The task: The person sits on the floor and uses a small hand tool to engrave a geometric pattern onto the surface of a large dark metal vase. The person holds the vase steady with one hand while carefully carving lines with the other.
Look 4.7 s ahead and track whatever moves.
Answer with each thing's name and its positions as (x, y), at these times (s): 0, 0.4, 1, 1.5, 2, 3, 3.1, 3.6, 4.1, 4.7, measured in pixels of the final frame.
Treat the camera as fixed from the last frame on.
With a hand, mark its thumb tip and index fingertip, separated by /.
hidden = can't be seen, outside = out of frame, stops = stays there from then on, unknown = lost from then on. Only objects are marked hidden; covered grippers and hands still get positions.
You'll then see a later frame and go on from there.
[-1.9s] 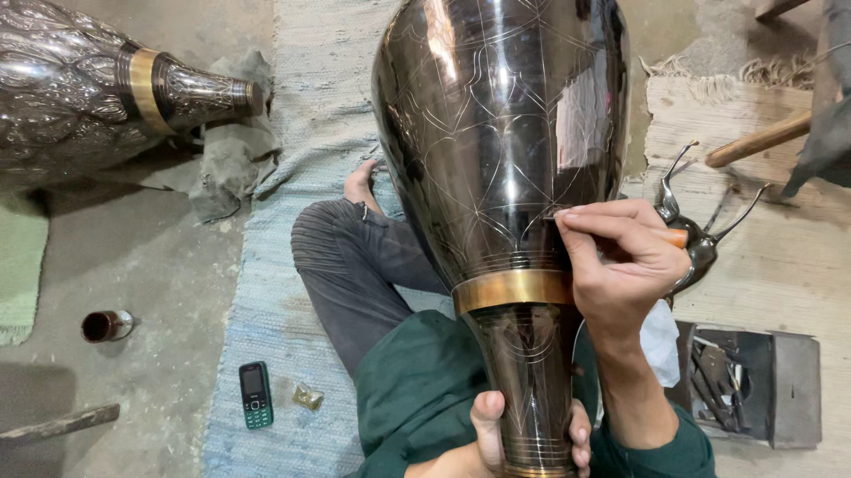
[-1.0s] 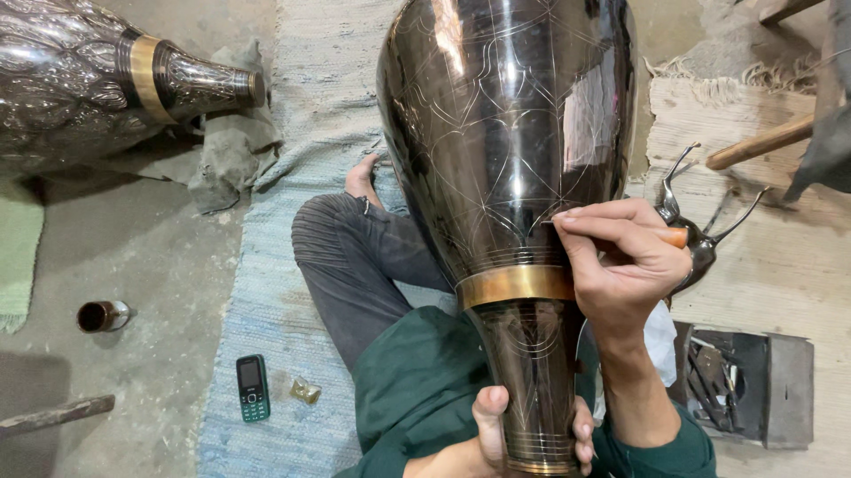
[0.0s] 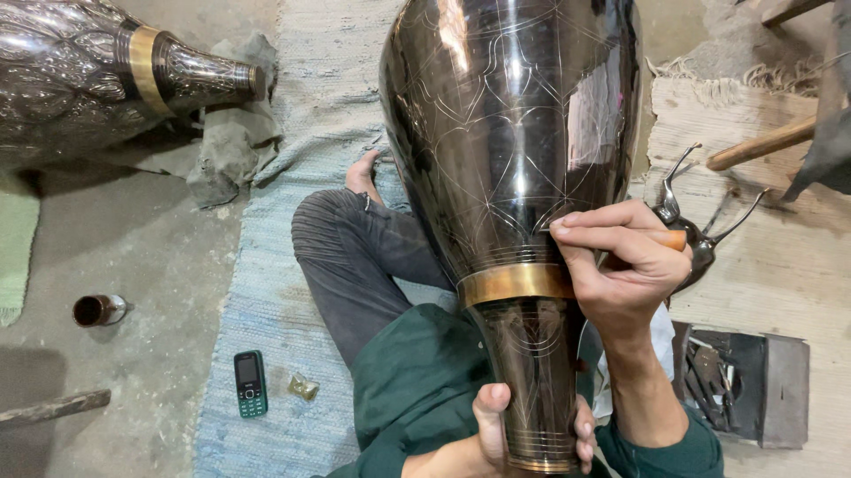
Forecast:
orange-handled engraving tool: (621, 235) (620, 238) (621, 237) (655, 183) (642, 173) (651, 188) (652, 189) (652, 198) (654, 210) (657, 221)
left hand: (493, 384)/(577, 428) (492, 381)/(572, 420) (492, 382)/(571, 406) (495, 384)/(578, 366) stops
right hand: (557, 223)/(563, 224) (554, 229)/(560, 230) (556, 232)/(562, 234) (600, 197)/(613, 185) (584, 189)/(593, 179) (591, 196)/(604, 198) (593, 199)/(605, 199) (593, 203)/(607, 206) (598, 211)/(613, 215) (603, 219)/(616, 230)

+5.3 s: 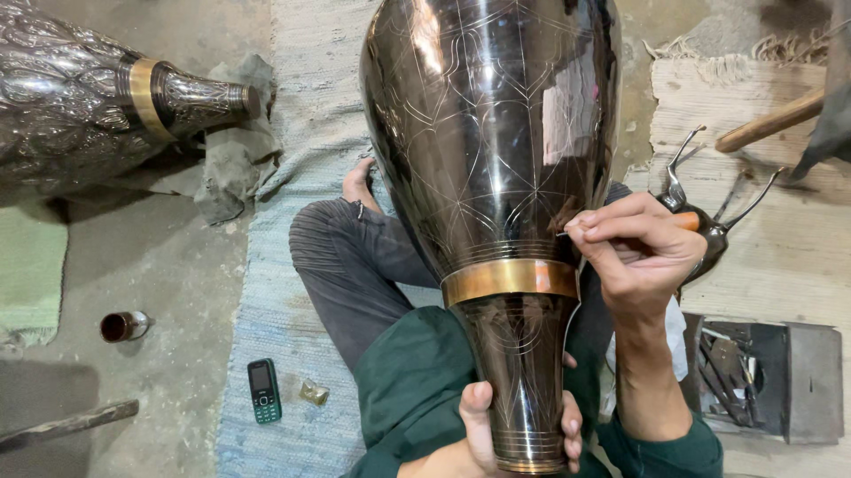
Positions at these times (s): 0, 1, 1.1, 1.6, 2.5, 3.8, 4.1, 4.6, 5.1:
orange-handled engraving tool: (630, 227) (637, 225) (655, 225) (661, 231) (599, 213) (587, 221) (587, 222) (579, 226) (581, 226)
left hand: (478, 380)/(567, 361) (496, 382)/(562, 370) (502, 390)/(565, 379) (471, 406)/(563, 362) (471, 381)/(564, 405) (474, 378)/(565, 411) (474, 376)/(566, 422) (475, 376)/(568, 414) (477, 372)/(568, 412)
right hand: (576, 225)/(590, 231) (591, 221)/(601, 232) (613, 216)/(626, 223) (619, 222)/(632, 221) (543, 200)/(550, 198) (528, 209)/(532, 205) (530, 211)/(530, 210) (523, 218)/(521, 216) (524, 217)/(524, 215)

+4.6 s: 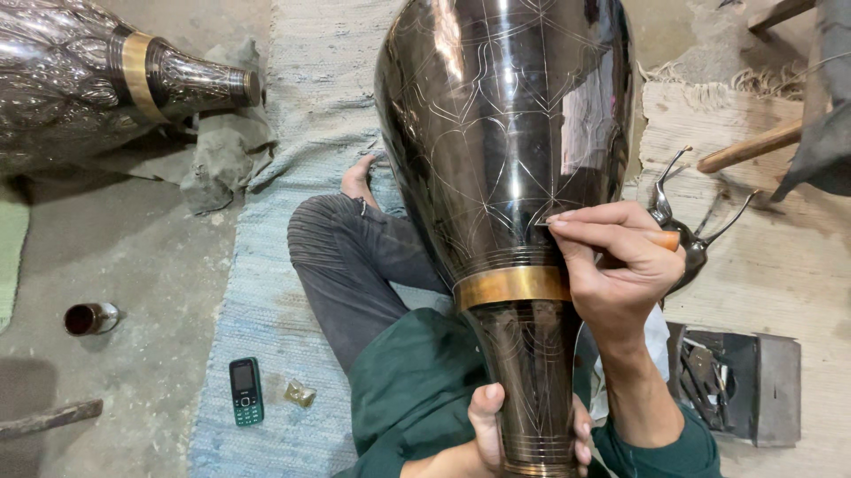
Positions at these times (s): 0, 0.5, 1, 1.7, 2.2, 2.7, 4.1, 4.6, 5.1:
orange-handled engraving tool: (616, 232) (616, 233) (615, 235) (617, 235) (630, 211) (629, 177) (633, 185) (638, 194) (642, 201)
left hand: (486, 380)/(579, 418) (487, 376)/(579, 416) (486, 377)/(579, 422) (488, 374)/(572, 413) (489, 381)/(576, 362) stops
right hand: (557, 223)/(559, 220) (558, 222)/(562, 220) (556, 224)/(560, 223) (557, 227)/(561, 227) (580, 211)/(588, 209) (573, 196)/(578, 184) (577, 197)/(586, 197) (582, 202)/(593, 206) (583, 208)/(597, 211)

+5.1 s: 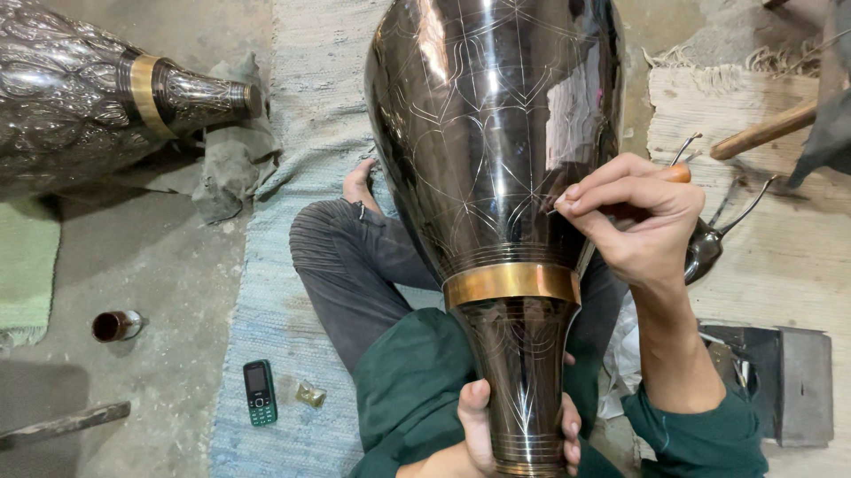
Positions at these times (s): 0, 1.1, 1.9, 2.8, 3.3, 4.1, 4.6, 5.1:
dark metal vase with brass band: (500, 175) (506, 173) (507, 173) (508, 172) (506, 173) (504, 181) (498, 192) (502, 205)
orange-handled engraving tool: (621, 193) (634, 221) (637, 235) (639, 234) (639, 238) (635, 245) (636, 244) (628, 237)
left hand: (474, 377)/(569, 355) (476, 374)/(573, 353) (480, 374)/(576, 352) (479, 374)/(576, 352) (478, 374)/(575, 351) (472, 376)/(559, 357) (464, 377)/(531, 369) (471, 384)/(529, 382)
right hand: (563, 202)/(575, 205) (580, 220)/(589, 231) (583, 230)/(595, 238) (588, 227)/(600, 232) (586, 233)/(598, 240) (590, 247)/(603, 254) (596, 248)/(609, 242) (590, 239)/(600, 233)

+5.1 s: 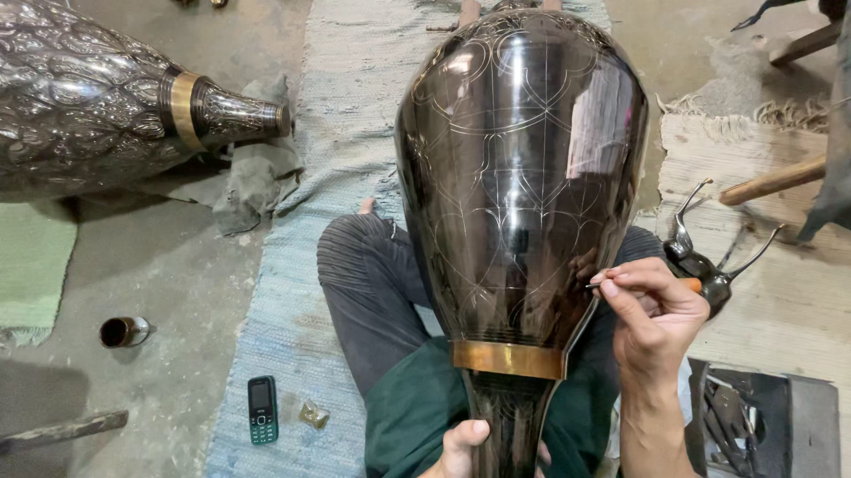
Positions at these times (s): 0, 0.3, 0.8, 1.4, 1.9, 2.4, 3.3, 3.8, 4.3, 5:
dark metal vase with brass band: (517, 236) (523, 237) (518, 245) (521, 245) (521, 244) (523, 240) (523, 236) (523, 229) (522, 224) (521, 218)
orange-handled engraving tool: (645, 285) (632, 276) (610, 254) (604, 256) (589, 248) (581, 248) (566, 243) (558, 240) (555, 237) (551, 230)
left hand: (479, 415)/(537, 416) (477, 393)/(520, 387) (452, 377)/(428, 340) (412, 255)/(399, 236) (416, 253)/(403, 226) (417, 258)/(413, 237) stops
right hand: (607, 283)/(618, 279) (591, 265)/(601, 256) (564, 241)/(573, 233) (558, 238)/(570, 233) (539, 227)/(548, 230) (533, 227)/(539, 224) (517, 231)/(519, 227) (511, 231)/(509, 229) (510, 232)/(506, 230) (513, 235)/(506, 235)

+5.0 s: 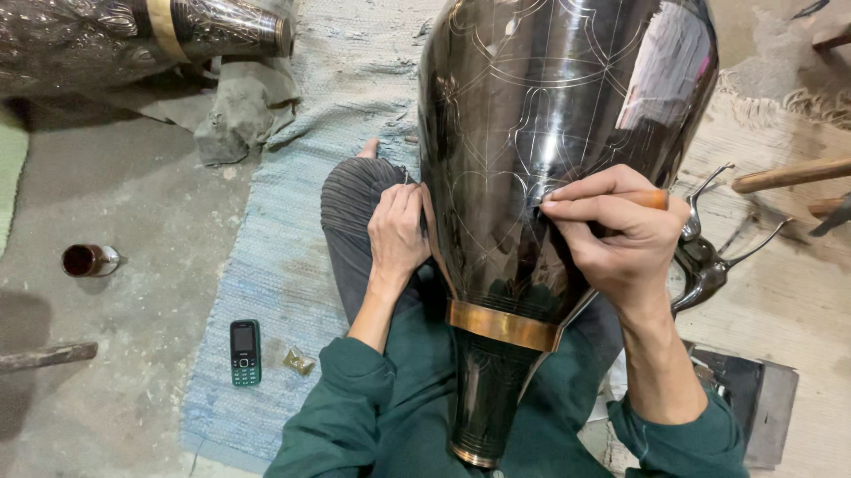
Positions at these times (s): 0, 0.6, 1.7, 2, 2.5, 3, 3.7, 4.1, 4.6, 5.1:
orange-handled engraving tool: (605, 202) (606, 210) (613, 221) (615, 227) (617, 237) (683, 186) (671, 178) (675, 185) (676, 200) (677, 209)
right hand: (556, 203)/(552, 202) (556, 214)/(553, 214) (562, 224)/(561, 228) (563, 230)/(565, 235) (573, 242)/(570, 249) (624, 191)/(641, 180) (616, 190)/(620, 190) (615, 191)/(625, 189) (617, 199)/(626, 204) (616, 202)/(627, 210)

